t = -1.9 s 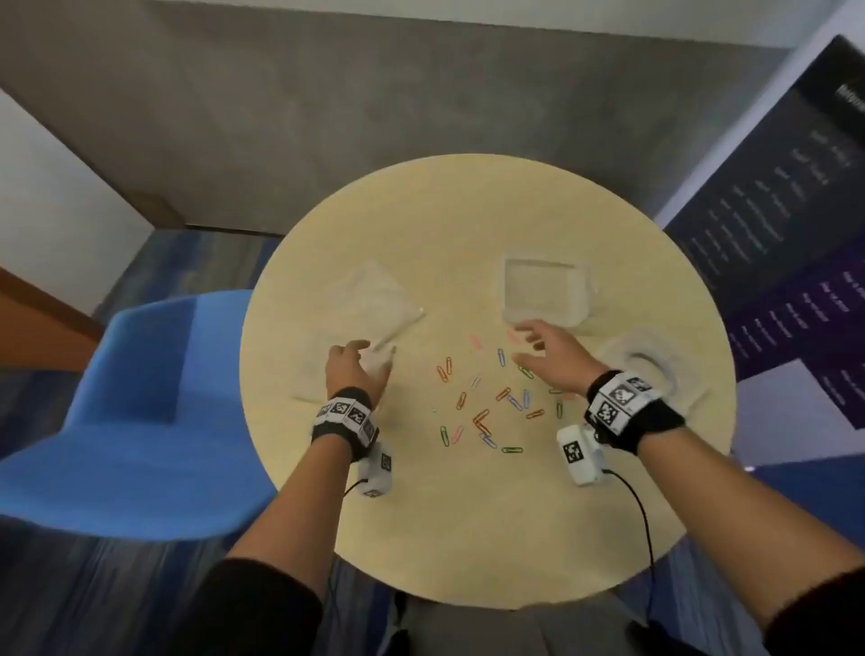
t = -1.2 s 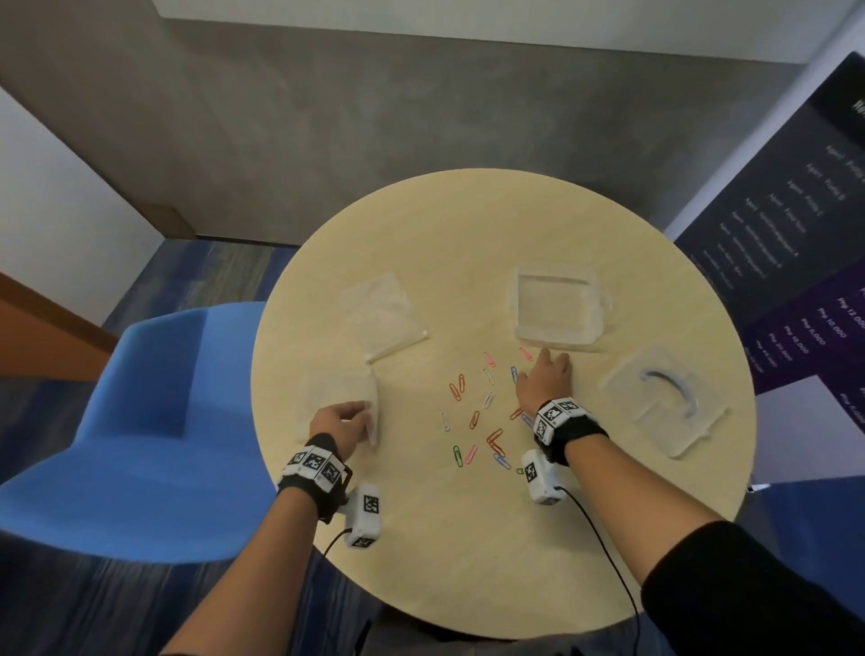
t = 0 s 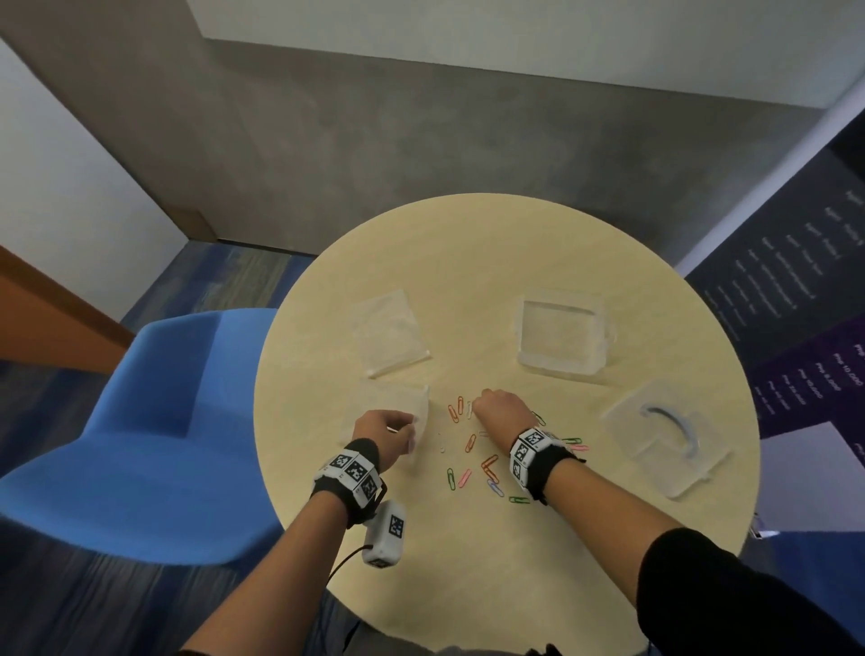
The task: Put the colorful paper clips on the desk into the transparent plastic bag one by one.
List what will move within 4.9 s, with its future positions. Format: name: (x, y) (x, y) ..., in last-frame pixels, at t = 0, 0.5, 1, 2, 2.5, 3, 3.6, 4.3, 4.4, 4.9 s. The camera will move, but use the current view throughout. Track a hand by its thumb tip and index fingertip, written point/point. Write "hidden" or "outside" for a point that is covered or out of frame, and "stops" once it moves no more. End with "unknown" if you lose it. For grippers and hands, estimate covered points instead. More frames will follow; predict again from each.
transparent plastic zip bag: (392, 408) (409, 412) (402, 412) (369, 417) (376, 423) (401, 425) (409, 425) (407, 420) (410, 418) (419, 424)
left hand: (410, 428)/(416, 423) (427, 431)/(432, 426) (417, 430)/(423, 424) (375, 423)/(382, 416) (382, 439)/(389, 430) (412, 437)/(418, 429) (410, 433)/(418, 423) (412, 435)/(419, 427) (415, 438)/(422, 430) (428, 440)/(434, 431)
right hand: (493, 410)/(484, 412) (457, 415)/(458, 406) (432, 438)/(430, 422) (463, 477)/(446, 451) (460, 439)/(449, 432) (453, 419)/(456, 408) (487, 415)/(477, 408) (502, 470)/(486, 453) (500, 469)/(491, 453) (485, 424)/(489, 414)

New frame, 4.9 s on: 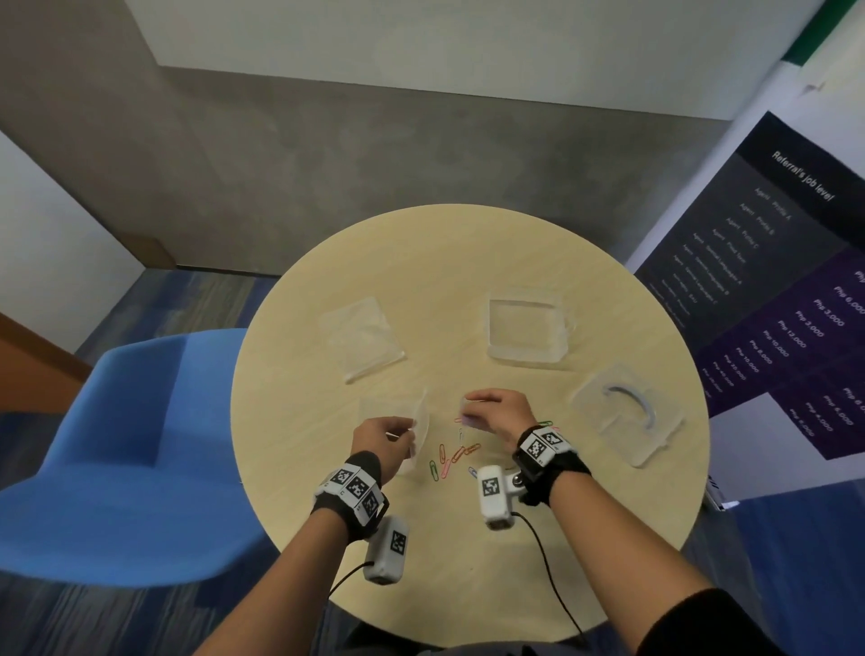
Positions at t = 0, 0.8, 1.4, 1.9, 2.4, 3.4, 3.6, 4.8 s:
transparent plastic zip bag: (399, 418) (410, 423) (383, 422) (377, 419) (390, 425) (362, 422) (361, 423) (368, 425)
colorful paper clips: (456, 460) (456, 460) (456, 460) (456, 460) (456, 460) (456, 460) (419, 441) (442, 482)
left hand: (408, 432)/(414, 424) (408, 425)/(413, 417) (386, 426)/(393, 417) (381, 430)/(388, 420) (398, 429)/(404, 422) (359, 426)/(364, 416) (358, 426)/(364, 417) (369, 431)/(376, 420)
right hand: (461, 412)/(465, 402) (443, 414)/(439, 406) (465, 473)/(461, 427) (464, 453)/(459, 452) (419, 419)/(419, 408) (471, 437)/(473, 412) (438, 442)/(439, 411) (499, 401)/(500, 395)

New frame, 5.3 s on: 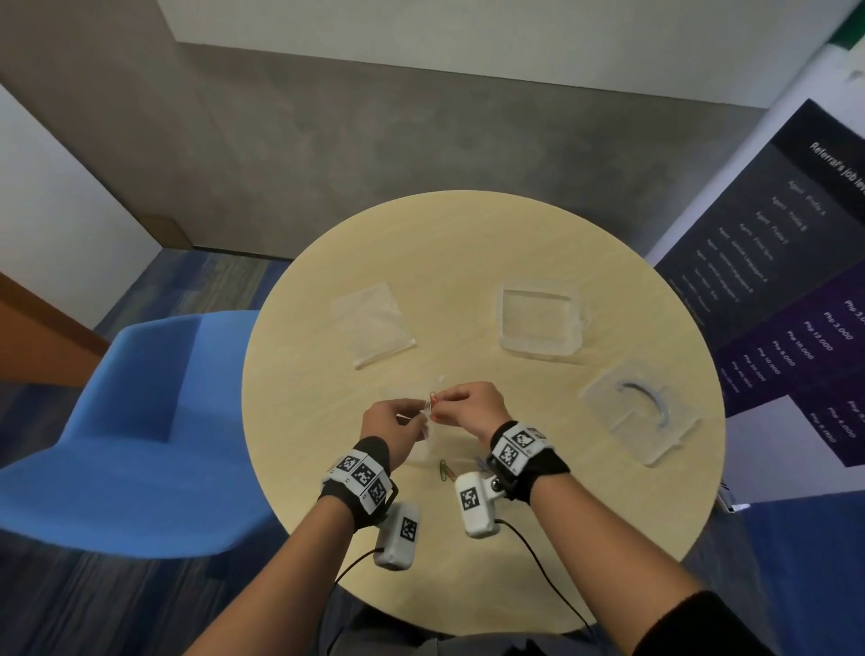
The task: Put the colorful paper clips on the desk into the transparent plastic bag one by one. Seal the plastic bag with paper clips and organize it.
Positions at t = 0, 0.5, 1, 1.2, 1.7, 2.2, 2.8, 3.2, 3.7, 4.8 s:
transparent plastic zip bag: (416, 410) (405, 408) (388, 402) (395, 408) (397, 401) (407, 406) (423, 405) (436, 407) (436, 406) (431, 401)
left hand: (420, 416)/(425, 407) (404, 411)/(411, 401) (384, 411)/(391, 400) (394, 418)/(401, 407) (400, 419)/(408, 407) (410, 419)/(418, 408) (431, 421)/(438, 412) (443, 425)/(451, 416) (443, 424)/(452, 415) (417, 402)/(435, 395)
right hand: (431, 414)/(432, 404) (434, 402)/(426, 397) (499, 493)/(462, 473) (527, 505)/(486, 481) (524, 496)/(513, 489) (521, 436)/(517, 434) (519, 484)/(526, 487) (463, 411)/(462, 417) (453, 415)/(452, 418) (467, 395)/(458, 370)

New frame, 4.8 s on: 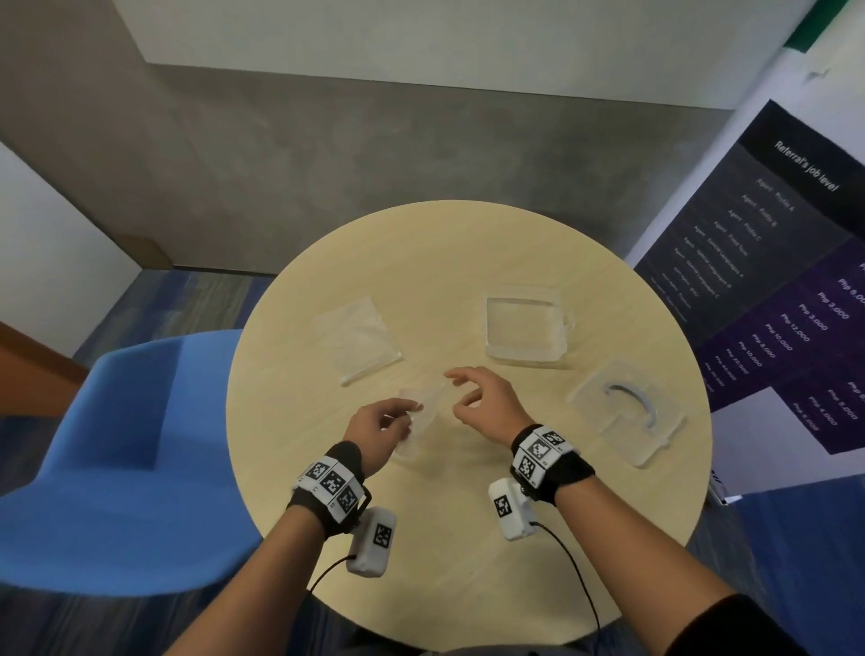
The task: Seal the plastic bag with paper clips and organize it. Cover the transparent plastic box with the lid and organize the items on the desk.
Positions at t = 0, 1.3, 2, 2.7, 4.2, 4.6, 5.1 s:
transparent plastic zip bag: (359, 339) (359, 339) (359, 339) (351, 348) (508, 421) (518, 430) hidden
transparent plastic box: (526, 330) (526, 330) (524, 326) (508, 409) (514, 417) stops
transparent lid with handle: (627, 413) (627, 413) (627, 413) (627, 413) (627, 413) (620, 402) (629, 393)
left hand: (404, 418)/(422, 410) (378, 381)/(377, 393) (346, 390)/(352, 356) (338, 348)/(331, 370) (495, 416)/(501, 410) (489, 416)/(508, 409) (612, 382)/(602, 357)
right hand: (455, 408)/(445, 383) (453, 378)/(449, 384) (525, 364)/(523, 337) (517, 442)/(518, 442) (512, 422)/(517, 418) (590, 409)/(629, 365) (619, 437)/(658, 372)

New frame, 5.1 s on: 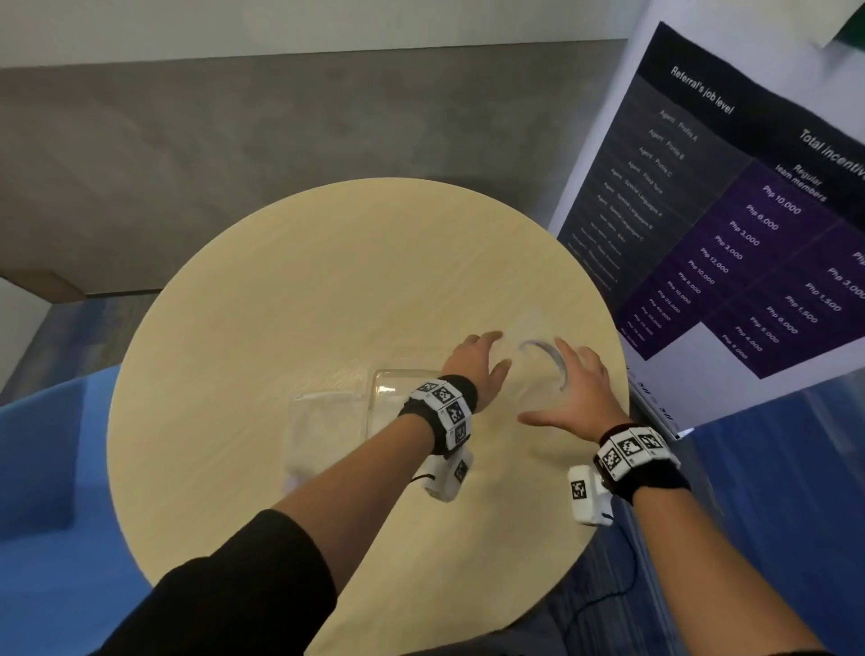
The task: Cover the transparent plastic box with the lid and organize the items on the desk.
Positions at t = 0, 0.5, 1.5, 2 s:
transparent lid with handle: (535, 365) (405, 384) (412, 401) (414, 402)
left hand: (507, 360)/(499, 334) (353, 355)/(353, 341) (366, 394)/(360, 397) (366, 401)/(365, 403)
right hand: (521, 416)/(559, 339) (442, 373)/(467, 345) (454, 396)/(462, 398) (467, 393)/(465, 416)

